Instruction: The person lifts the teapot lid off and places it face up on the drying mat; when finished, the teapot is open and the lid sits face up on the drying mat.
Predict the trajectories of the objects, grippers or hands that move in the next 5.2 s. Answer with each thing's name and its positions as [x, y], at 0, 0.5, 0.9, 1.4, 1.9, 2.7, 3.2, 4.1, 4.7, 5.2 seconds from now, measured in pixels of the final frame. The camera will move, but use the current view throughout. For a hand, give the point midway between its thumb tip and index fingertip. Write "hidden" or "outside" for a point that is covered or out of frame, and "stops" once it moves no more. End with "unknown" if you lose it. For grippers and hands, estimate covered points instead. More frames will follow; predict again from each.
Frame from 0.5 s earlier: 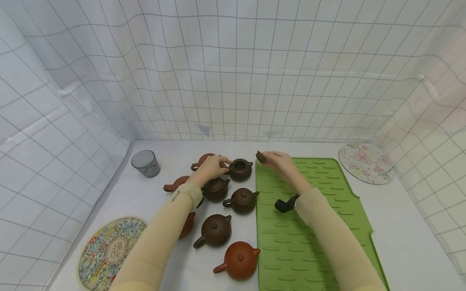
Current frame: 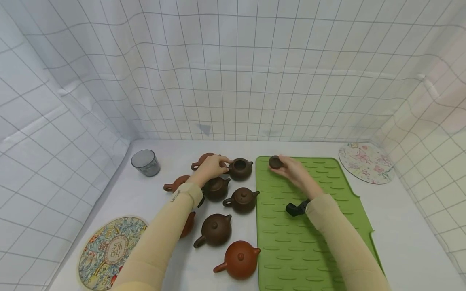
dark brown teapot lid: [243, 195] [243, 195] [243, 195] [243, 195] [243, 195] [243, 195] [242, 196] [244, 193] [263, 179] [278, 175]
left hand: [223, 166] [223, 166] [223, 165] [223, 165] [222, 165] [224, 197] stops
right hand: [270, 157] [271, 161] [270, 161] [273, 160] [266, 159] [234, 190] [233, 194] [235, 192] [258, 175] [273, 170]

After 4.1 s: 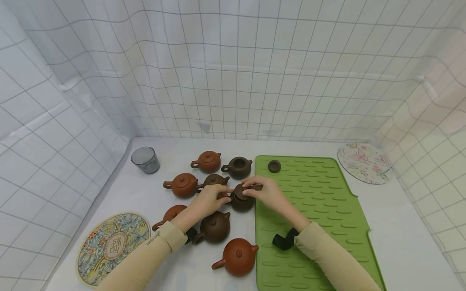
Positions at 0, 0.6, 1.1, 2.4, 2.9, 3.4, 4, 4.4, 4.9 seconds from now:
dark brown teapot lid: [243, 192] [262, 178] [277, 174] [278, 184] stops
left hand: [225, 196] [225, 196] [225, 196] [225, 195] [225, 195] [211, 201] [198, 226] stops
right hand: [235, 190] [257, 174] [273, 169] [274, 177] [275, 176] [258, 178] [211, 216] [204, 222] [204, 222]

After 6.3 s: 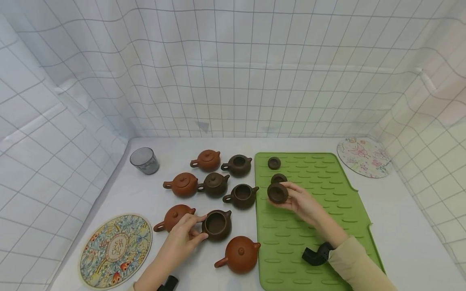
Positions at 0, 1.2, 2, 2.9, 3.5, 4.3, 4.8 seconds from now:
dark brown teapot lid: [277, 193] [282, 204] [280, 200] stops
red clay teapot lid: [241, 251] [241, 251] [241, 251] [241, 251] [242, 250] [247, 243] [272, 197]
left hand: [201, 227] [200, 227] [198, 227] [220, 256] [223, 254] stops
right hand: [271, 188] [278, 195] [279, 188] [231, 245] [231, 254] [238, 238] [267, 190]

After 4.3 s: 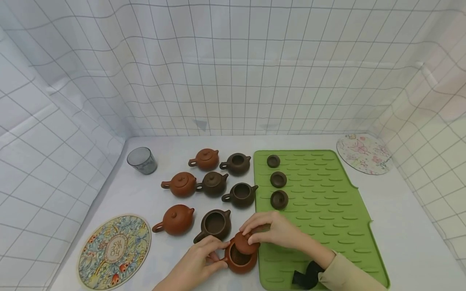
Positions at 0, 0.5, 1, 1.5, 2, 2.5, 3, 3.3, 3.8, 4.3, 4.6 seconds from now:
red clay teapot lid: [246, 243] [271, 196] [299, 161] [297, 159] stops
left hand: [223, 254] [223, 254] [223, 255] [223, 254] [223, 255] [223, 254] [204, 212] [195, 175] [194, 176] [196, 182] [195, 182]
right hand: [237, 238] [266, 190] [295, 157] [294, 152] [292, 154] [291, 154] [287, 141] [250, 146] [205, 170] [200, 178] [201, 178]

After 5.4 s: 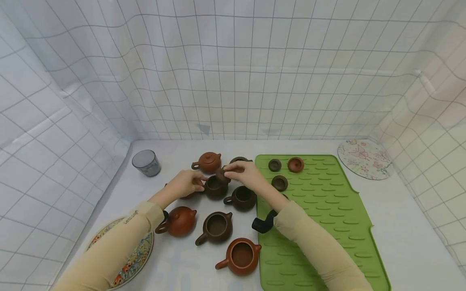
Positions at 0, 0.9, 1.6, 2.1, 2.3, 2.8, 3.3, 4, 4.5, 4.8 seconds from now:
dark brown teapot lid: [222, 175] [293, 172] [302, 185] stops
left hand: [198, 184] [199, 184] [198, 184] [199, 185] [199, 183] [191, 163] [188, 156] [192, 161] stops
right hand: [217, 172] [288, 166] [296, 177] [298, 176] [299, 174] [277, 157] [212, 149] [198, 157] [199, 157] [203, 150]

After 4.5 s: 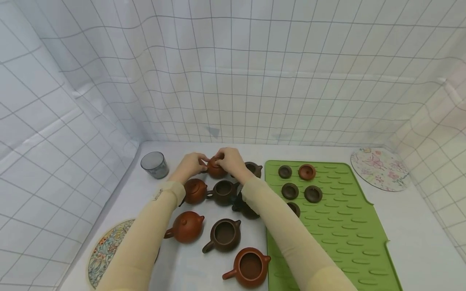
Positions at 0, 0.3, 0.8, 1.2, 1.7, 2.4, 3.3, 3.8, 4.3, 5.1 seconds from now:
red clay teapot lid: [216, 162] [218, 156] [255, 158] [297, 178] [319, 206] [316, 214] stops
left hand: [200, 165] [200, 165] [200, 164] [201, 164] [201, 164] [200, 163] [190, 175] [175, 208] [171, 220] [169, 223]
right hand: [208, 160] [212, 153] [249, 156] [291, 174] [311, 199] [310, 207] [302, 194] [244, 192] [190, 209] [175, 219]

